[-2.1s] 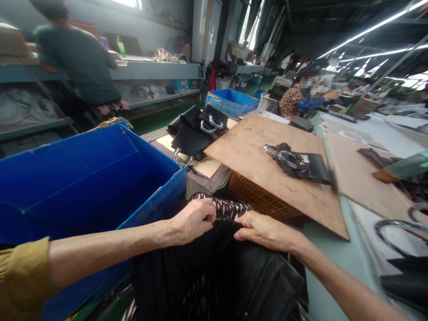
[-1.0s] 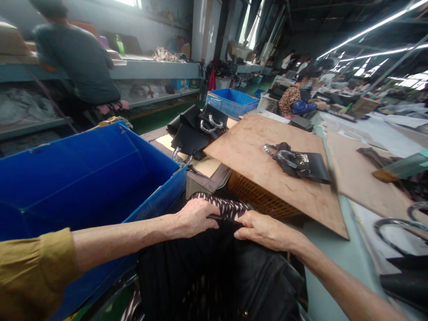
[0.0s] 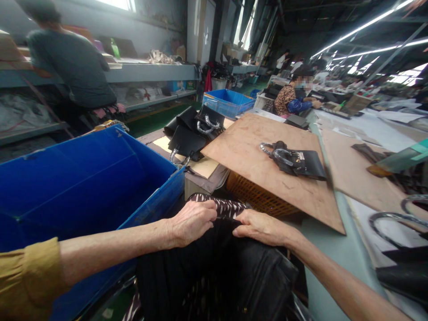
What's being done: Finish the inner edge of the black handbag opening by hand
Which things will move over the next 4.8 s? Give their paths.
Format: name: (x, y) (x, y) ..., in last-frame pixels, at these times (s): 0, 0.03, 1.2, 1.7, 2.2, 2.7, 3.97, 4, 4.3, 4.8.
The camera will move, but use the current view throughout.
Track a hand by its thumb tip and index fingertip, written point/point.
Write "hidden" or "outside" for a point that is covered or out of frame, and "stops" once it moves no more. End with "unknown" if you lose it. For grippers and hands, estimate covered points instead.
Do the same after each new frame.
left hand: (211, 224)/(210, 225) (212, 224)/(211, 224) (208, 220)/(206, 224) (208, 220)/(206, 223) (209, 220)/(208, 220) (205, 239)/(210, 215) (202, 233)/(207, 225) (200, 236)/(206, 222) (177, 257)/(188, 230) (184, 234)/(180, 241)
right hand: (238, 236)/(249, 236) (239, 236)/(249, 236) (230, 225)/(227, 224) (221, 224)/(227, 227) (222, 224)/(222, 224) (220, 222)/(224, 227) (210, 226)/(210, 229) (211, 225)/(212, 229) (210, 230)/(216, 230) (200, 222)/(213, 231)

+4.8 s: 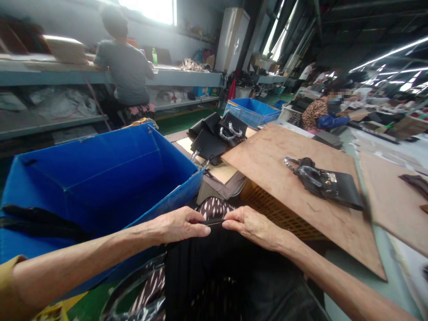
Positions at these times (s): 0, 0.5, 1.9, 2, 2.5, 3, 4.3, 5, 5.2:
left hand: (210, 232)/(203, 239) (211, 229)/(200, 232) (212, 230)/(201, 232) (212, 230)/(200, 231) (213, 231)/(202, 235) (215, 234)/(205, 238) (216, 234)/(207, 239) (220, 229)/(204, 235) (218, 222)/(199, 233)
right hand: (224, 224)/(235, 236) (226, 223)/(237, 235) (244, 239)/(230, 224) (245, 236)/(233, 225) (236, 229)/(233, 228) (234, 225)/(234, 231) (244, 224)/(237, 226) (219, 239)/(212, 232) (221, 243)/(215, 232)

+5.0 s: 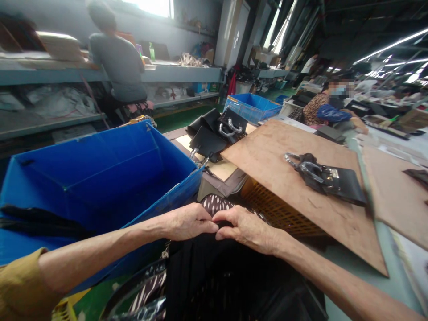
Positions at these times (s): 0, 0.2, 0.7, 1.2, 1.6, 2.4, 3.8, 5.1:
black handbag with wrapped handles: (237, 274) (237, 272) (237, 278) (232, 275) (232, 276) (236, 277) (236, 275) (228, 274)
left hand: (218, 228)/(201, 234) (215, 221)/(196, 233) (198, 240)/(195, 246) (192, 233)/(188, 246) (193, 234)/(186, 247) (195, 235)/(189, 248) (206, 230)/(194, 230) (182, 234)/(184, 244)
right hand: (217, 238)/(210, 231) (218, 242)/(213, 231) (213, 246)/(212, 232) (219, 230)/(212, 220) (216, 225)/(215, 224) (216, 221)/(213, 225) (219, 225)/(213, 226) (193, 232)/(194, 237)

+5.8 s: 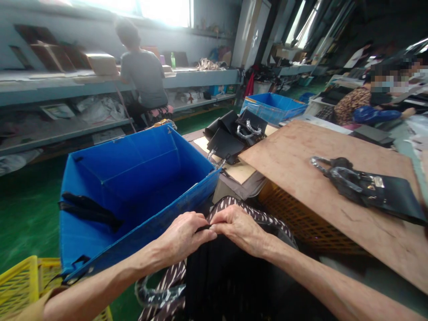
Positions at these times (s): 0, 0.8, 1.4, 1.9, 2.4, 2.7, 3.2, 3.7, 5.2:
black handbag with wrapped handles: (249, 282) (253, 275) (251, 234) (230, 260) (229, 264) (230, 264) (230, 264) (230, 265) (236, 271)
left hand: (216, 235)/(207, 242) (211, 254)/(212, 242) (221, 190)/(232, 181) (217, 224)/(226, 213) (219, 224)/(230, 222) (221, 221)/(233, 223) (221, 221)/(227, 221) (223, 219)/(227, 228) (226, 231)/(225, 244)
right hand: (213, 231)/(217, 240) (257, 236)/(249, 235) (270, 220)/(267, 221) (266, 264)/(262, 265) (263, 257)/(261, 257) (263, 258)/(263, 260) (264, 257)/(264, 262) (263, 256)/(263, 259) (241, 218)/(240, 228)

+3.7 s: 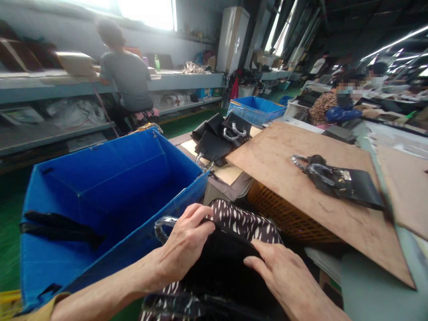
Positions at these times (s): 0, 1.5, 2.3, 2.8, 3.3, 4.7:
black handbag with wrapped handles: (219, 272) (224, 279) (224, 279) (221, 278) (218, 277) (214, 276)
left hand: (210, 226)/(215, 235) (214, 238)/(213, 251) (212, 235)/(222, 235) (208, 231)/(219, 223) (207, 237)/(209, 233) (199, 256)/(204, 235)
right hand: (251, 258)/(251, 261) (228, 222)/(228, 232) (230, 226)/(226, 241) (225, 236)/(220, 238) (218, 239)/(219, 246) (217, 234)/(228, 250)

